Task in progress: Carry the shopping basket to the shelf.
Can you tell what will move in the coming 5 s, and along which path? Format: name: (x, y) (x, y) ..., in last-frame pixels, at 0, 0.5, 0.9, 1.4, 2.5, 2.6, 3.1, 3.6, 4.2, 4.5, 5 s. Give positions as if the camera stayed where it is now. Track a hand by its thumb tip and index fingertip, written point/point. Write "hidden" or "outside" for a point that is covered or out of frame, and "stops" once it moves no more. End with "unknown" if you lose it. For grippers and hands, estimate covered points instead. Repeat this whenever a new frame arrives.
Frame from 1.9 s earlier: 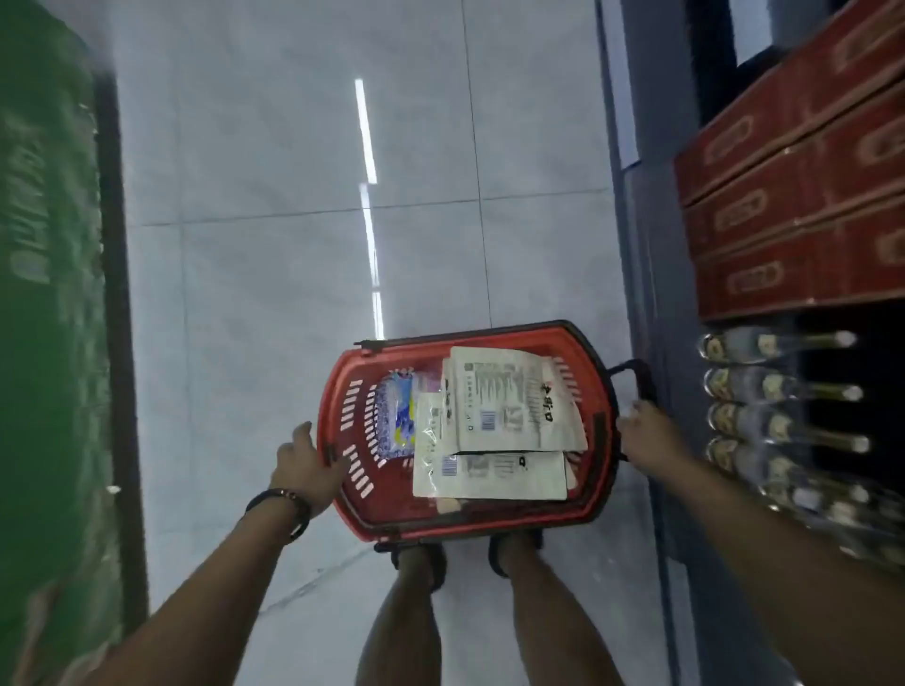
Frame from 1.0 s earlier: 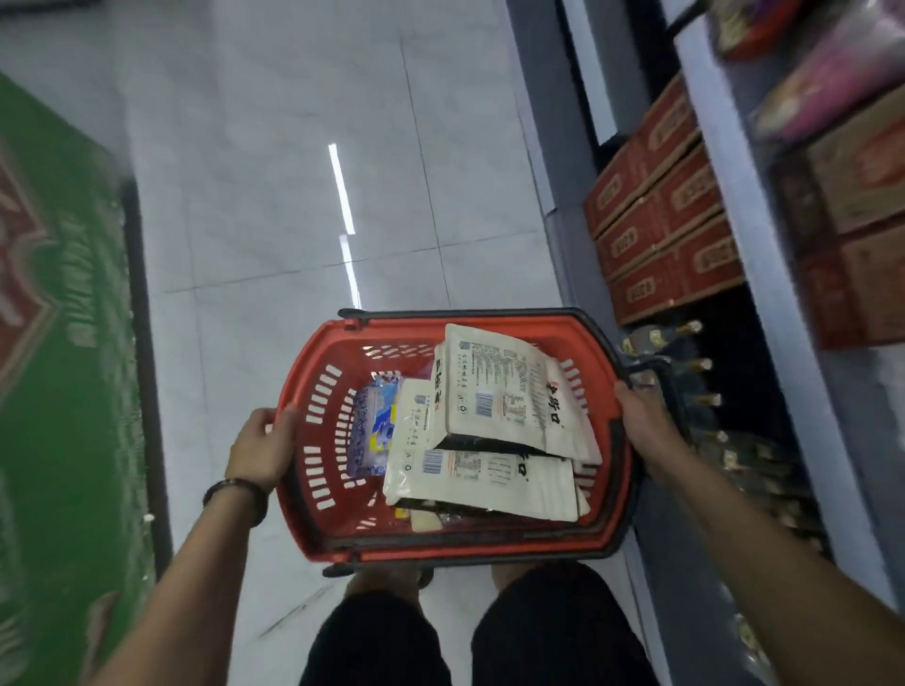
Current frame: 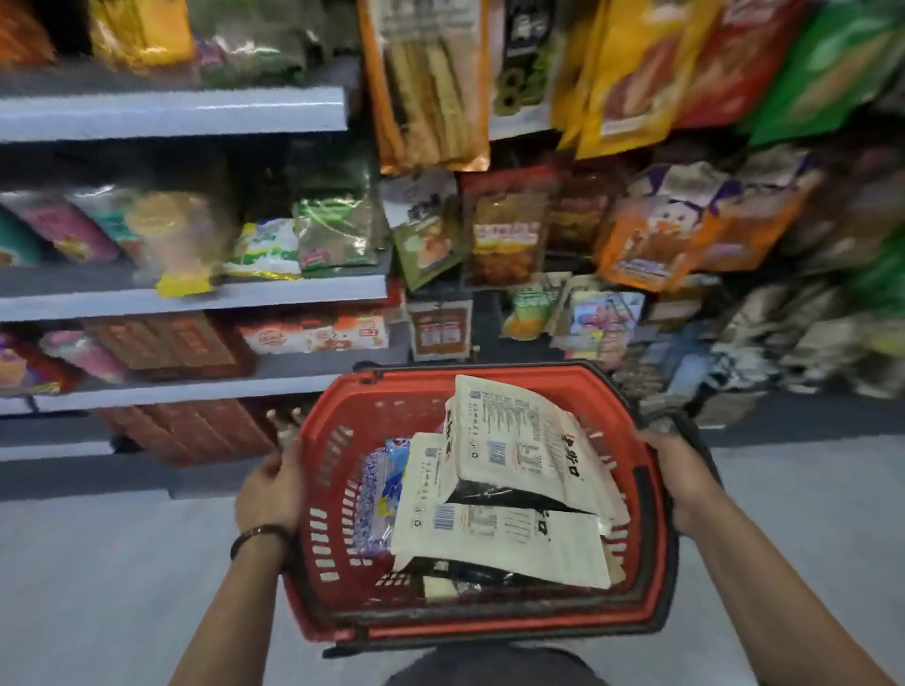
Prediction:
red shopping basket: (478, 506) outside outside outside outside outside outside outside outside outside outside
white snack package: (529, 447) outside outside outside outside outside outside outside outside outside outside
white snack package: (495, 529) outside outside outside outside outside outside outside outside outside outside
left hand: (296, 433)/(305, 463) (757, 360)/(702, 383) outside outside outside outside outside outside outside outside outside
right hand: (630, 437)/(605, 447) outside outside outside outside outside outside outside outside outside outside

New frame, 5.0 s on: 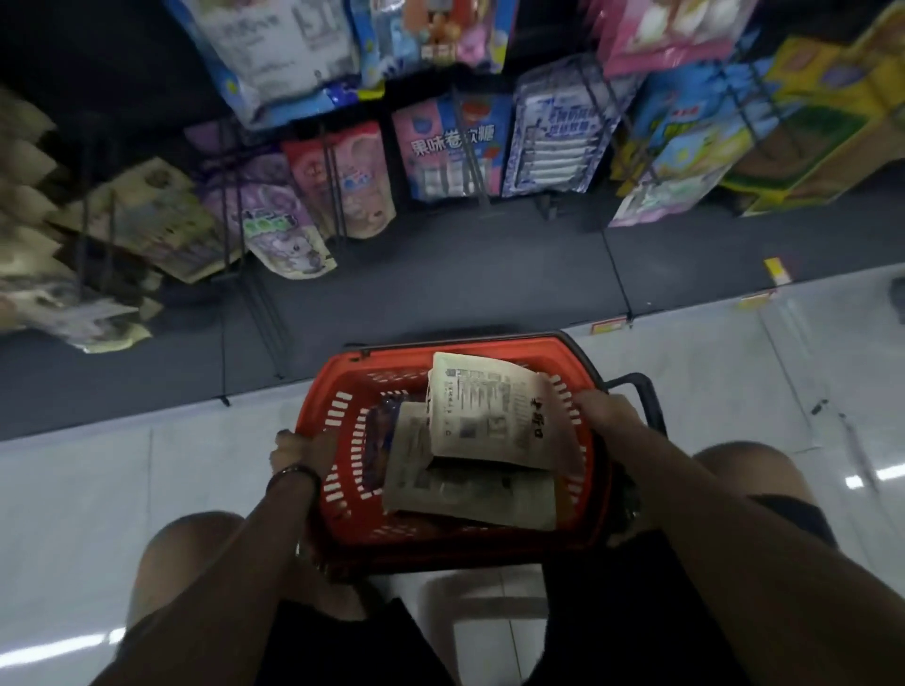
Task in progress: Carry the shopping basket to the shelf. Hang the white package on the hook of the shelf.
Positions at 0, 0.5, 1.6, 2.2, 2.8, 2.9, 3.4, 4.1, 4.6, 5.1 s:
red shopping basket: (455, 453) (465, 473) stops
white snack package: (501, 413) (510, 467) (520, 416) (533, 440) hidden hidden hidden hidden hidden hidden
white snack package: (467, 485) (487, 550) stops
left hand: (339, 427)/(306, 443) (457, 466)/(443, 446) (486, 481)/(484, 449) (441, 360)/(406, 296) unknown
right hand: (568, 394)/(581, 411) (541, 476)/(544, 482) (563, 414)/(552, 425) (589, 316)/(561, 344) unknown

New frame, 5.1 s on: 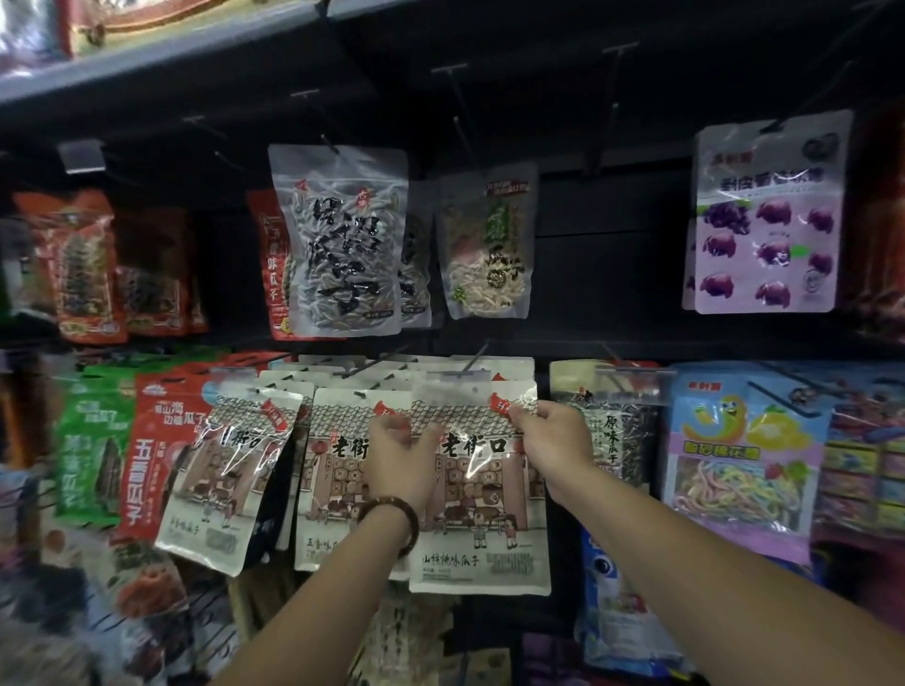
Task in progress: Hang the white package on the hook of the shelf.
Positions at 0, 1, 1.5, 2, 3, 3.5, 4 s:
white snack package: (478, 488) (476, 467) (476, 461) (467, 439) stops
left hand: (435, 418)/(403, 410) (533, 497)/(480, 426) (523, 551)/(495, 479) outside outside outside outside
right hand: (514, 403)/(516, 430) (509, 392)/(513, 411) (522, 445)/(537, 428) outside outside outside outside

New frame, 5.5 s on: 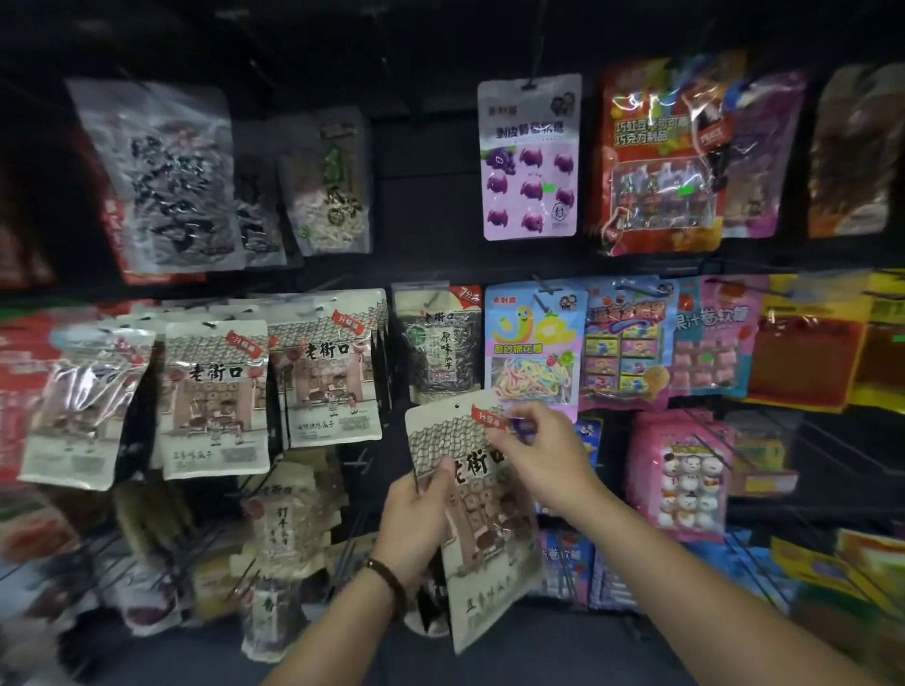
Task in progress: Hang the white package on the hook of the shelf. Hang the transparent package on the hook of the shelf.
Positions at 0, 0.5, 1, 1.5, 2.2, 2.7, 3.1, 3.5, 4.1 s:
white snack package: (475, 512) (413, 479) (341, 441) (322, 396) (329, 395) (319, 397) stops
left hand: (450, 457)/(465, 480) (379, 402)/(341, 413) (291, 362)/(260, 370) (268, 328)/(243, 336) (281, 355)/(253, 348) (380, 483)/(382, 468) outside outside outside
right hand: (486, 428)/(497, 416) (435, 412)/(443, 424) (361, 368)/(367, 396) (336, 327)/(336, 349) (342, 332)/(343, 356) (388, 429)/(390, 431) outside outside outside

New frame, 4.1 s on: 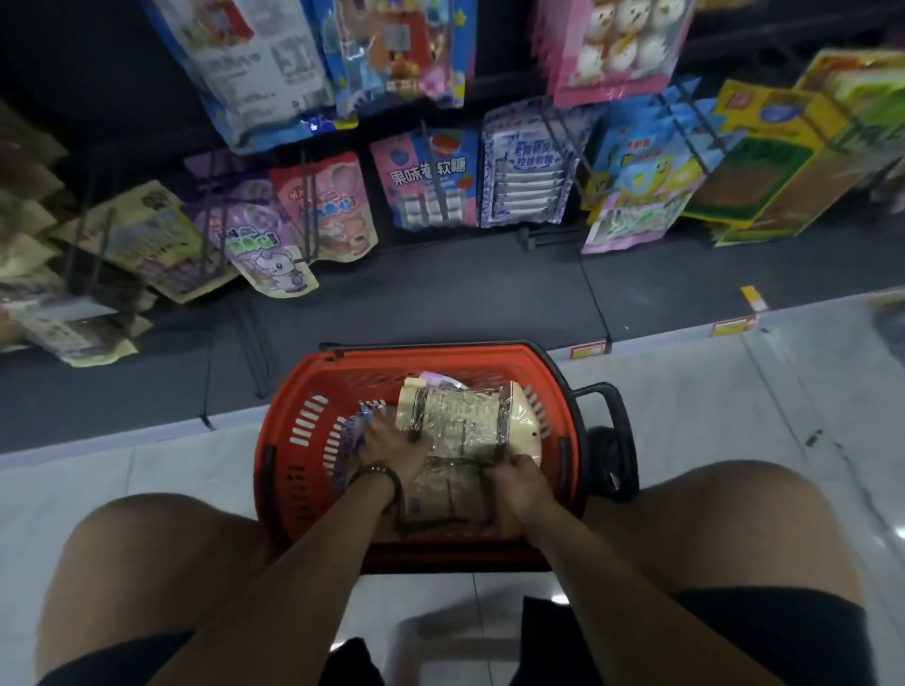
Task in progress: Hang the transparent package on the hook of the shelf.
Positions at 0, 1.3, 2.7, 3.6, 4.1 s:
transparent sunflower seed package: (467, 423) (461, 355) outside outside outside
left hand: (434, 435)/(377, 412) (404, 422)/(403, 404) unknown
right hand: (495, 478)/(496, 466) (466, 382)/(461, 378) unknown

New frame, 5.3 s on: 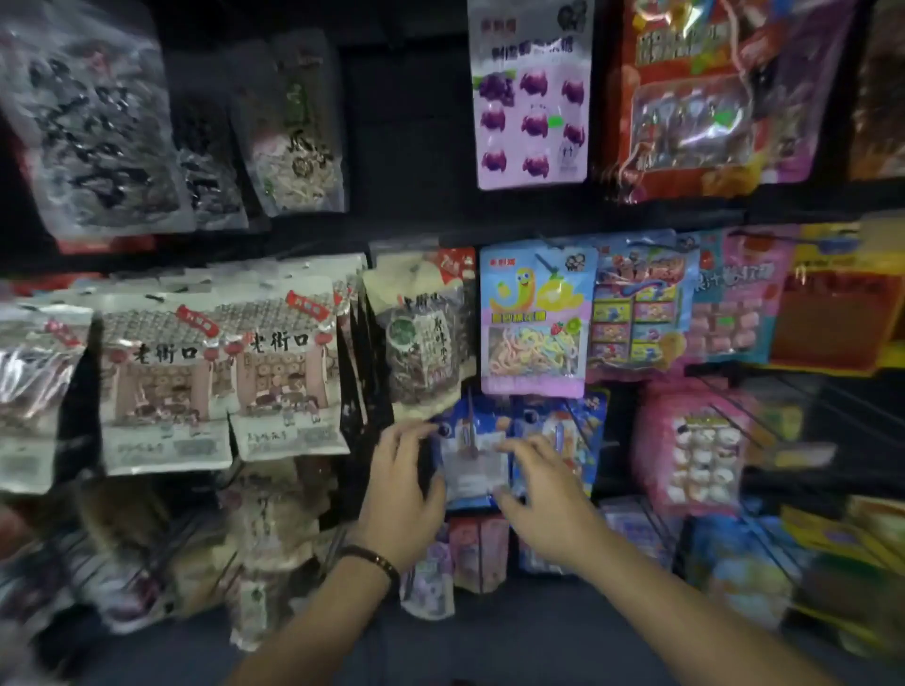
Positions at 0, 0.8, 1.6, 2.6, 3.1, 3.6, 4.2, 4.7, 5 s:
transparent sunflower seed package: hidden outside outside (603, 661) (582, 596) (509, 553) (437, 445) (399, 367) (401, 360)
left hand: (436, 475)/(438, 433) outside outside outside/(534, 633) (603, 575)/(568, 540) (458, 473)/(460, 471) (445, 426)/(432, 375) (419, 372)/(383, 298) (421, 364)/(385, 287)
right hand: (496, 493)/(496, 452) outside outside (608, 656)/(618, 635) (558, 592)/(577, 554) (538, 500)/(563, 413) (470, 436)/(494, 330) (429, 373)/(456, 269) (437, 365)/(462, 270)

